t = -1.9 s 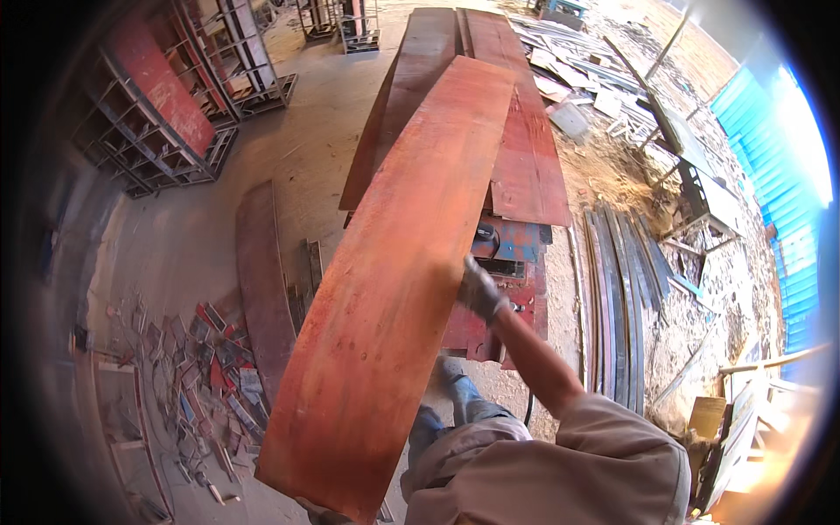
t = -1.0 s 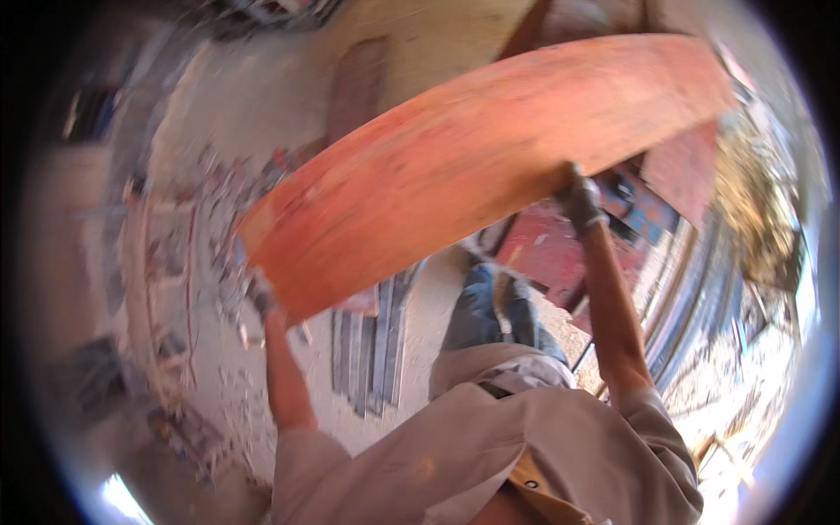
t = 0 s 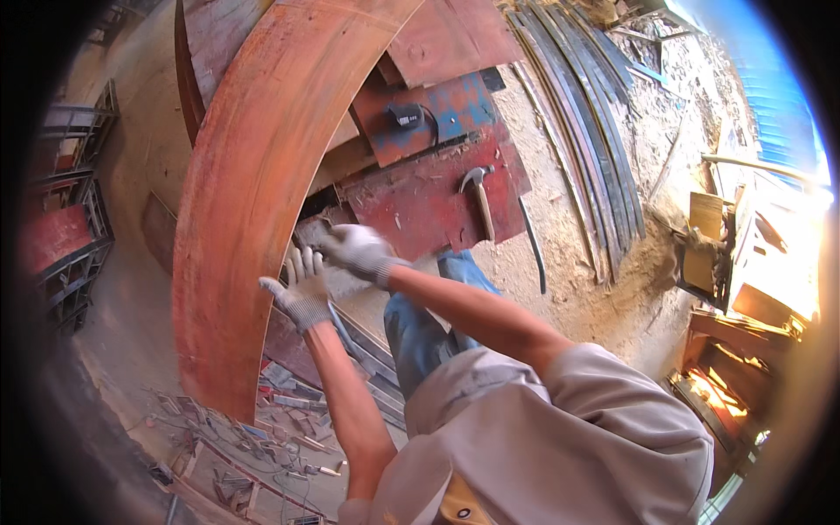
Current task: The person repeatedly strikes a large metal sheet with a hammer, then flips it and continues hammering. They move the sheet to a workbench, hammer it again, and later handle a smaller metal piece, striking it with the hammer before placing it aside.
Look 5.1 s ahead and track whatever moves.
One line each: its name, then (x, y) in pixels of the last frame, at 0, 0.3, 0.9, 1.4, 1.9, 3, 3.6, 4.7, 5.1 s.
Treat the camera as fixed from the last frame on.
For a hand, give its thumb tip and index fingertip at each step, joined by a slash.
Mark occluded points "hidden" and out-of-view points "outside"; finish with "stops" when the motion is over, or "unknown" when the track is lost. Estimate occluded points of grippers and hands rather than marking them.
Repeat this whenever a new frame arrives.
long orange-red board: (269, 131) (288, 76) (322, 97) (343, 98) (406, 26) (397, 40) (382, 43) (364, 49) (365, 51)
claw hammer: (480, 197) (475, 204) (474, 218) (519, 200) (578, 57) (504, 73) outside outside outside
left hand: (260, 277)/(285, 250) (264, 247)/(280, 231) (262, 317)/(271, 308) (258, 275)/(264, 288) (405, 23)/(366, 9) (395, 31)/(360, 19) stops
right hand: (334, 230)/(338, 229) (472, 217)/(485, 196) (486, 225)/(496, 223) (530, 211)/(533, 219) (610, 28)/(601, 46) (505, 46)/(512, 57) outside outside outside

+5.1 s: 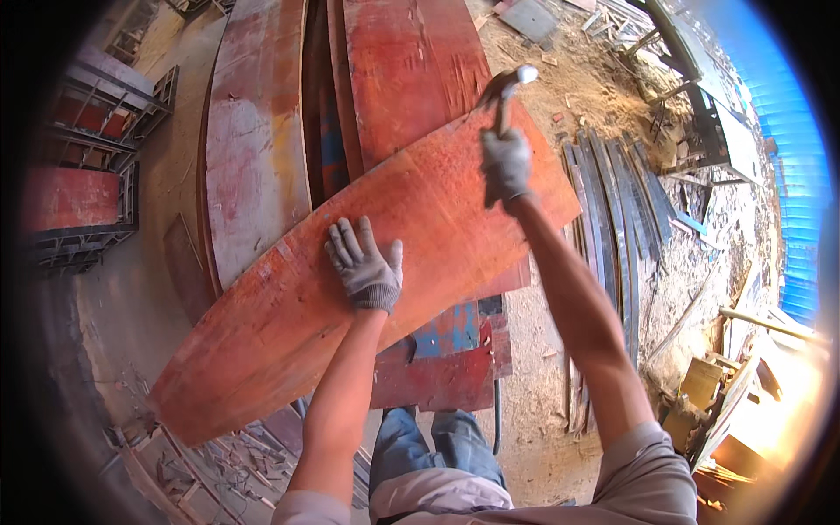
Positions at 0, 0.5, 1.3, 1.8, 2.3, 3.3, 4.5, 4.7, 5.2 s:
long orange-red board: (365, 260) (401, 267) (461, 280) (449, 299) (457, 282) (459, 283) (441, 318) (439, 323) (442, 333)
claw hammer: (501, 118) (615, 208) (602, 356) (564, 365) (565, 341) (573, 327) (628, 259) (619, 262) (590, 285)
left hand: (398, 241)/(363, 218) (416, 256)/(380, 227) (490, 266)/(476, 231) (484, 276)/(469, 242) (491, 269)/(476, 233) (497, 271)/(482, 232) unknown
right hand: (491, 127)/(498, 141) (601, 208)/(601, 210) (611, 350)/(590, 350) (567, 355)/(569, 341) (572, 348)/(563, 344) (571, 329)/(573, 312) (623, 255)/(607, 268) (617, 255)/(605, 271) (590, 271)/(580, 290)

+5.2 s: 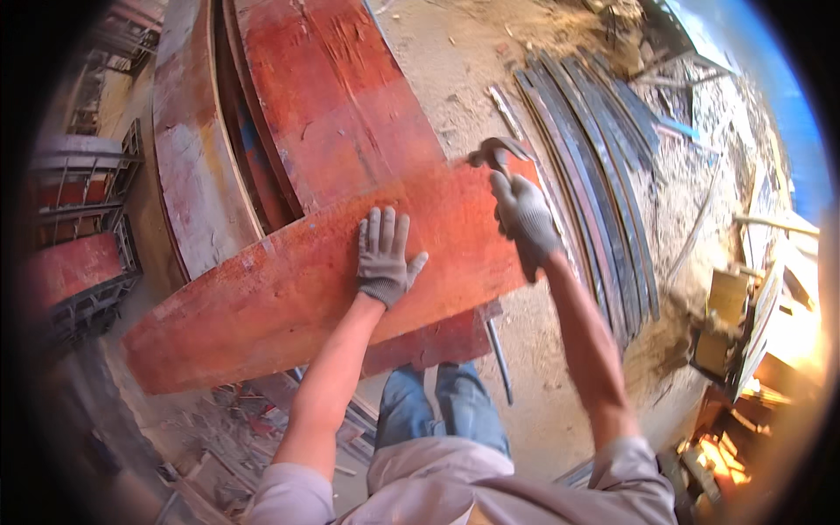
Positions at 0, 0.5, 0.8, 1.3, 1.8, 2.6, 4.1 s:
long orange-red board: (357, 269) (359, 259) (355, 262) (356, 272) (360, 263) (327, 331) hidden
claw hammer: (505, 181) (506, 162) (509, 153) (487, 189) (500, 187) (607, 338) outside
left hand: (425, 247)/(407, 207) (422, 248)/(405, 208) (422, 247)/(405, 207) (421, 258)/(404, 221) (428, 247)/(410, 207) (433, 371)/(431, 338) outside
right hand: (496, 164)/(499, 191) (504, 152)/(507, 177) (503, 141)/(508, 170) (485, 189)/(491, 185) (495, 176)/(502, 178) (601, 310)/(593, 301) outside

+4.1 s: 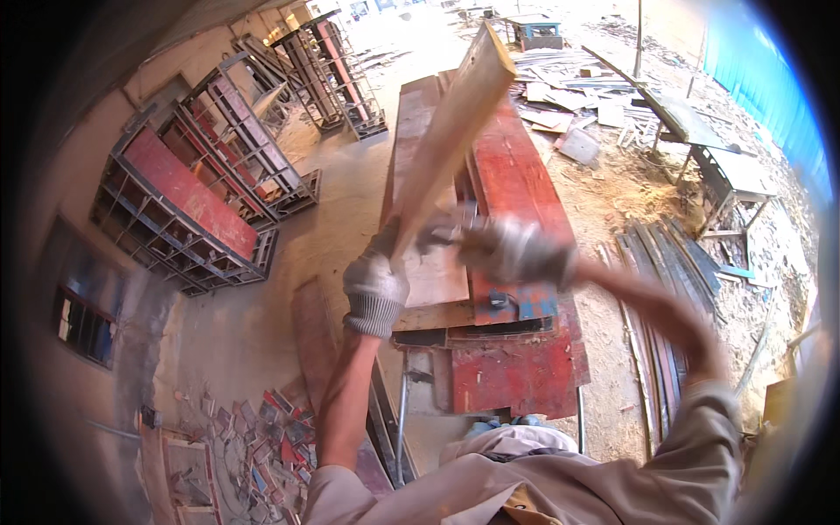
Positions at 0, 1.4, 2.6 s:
long orange-red board: (444, 147) (471, 169) (386, 177)
claw hammer: (457, 238) (528, 239) (477, 162)
left hand: (394, 259)/(392, 221) (431, 271)/(415, 277) (380, 307)/(363, 311)
right hand: (450, 253)/(461, 243) (555, 251)/(557, 244) (492, 170)/(520, 174)

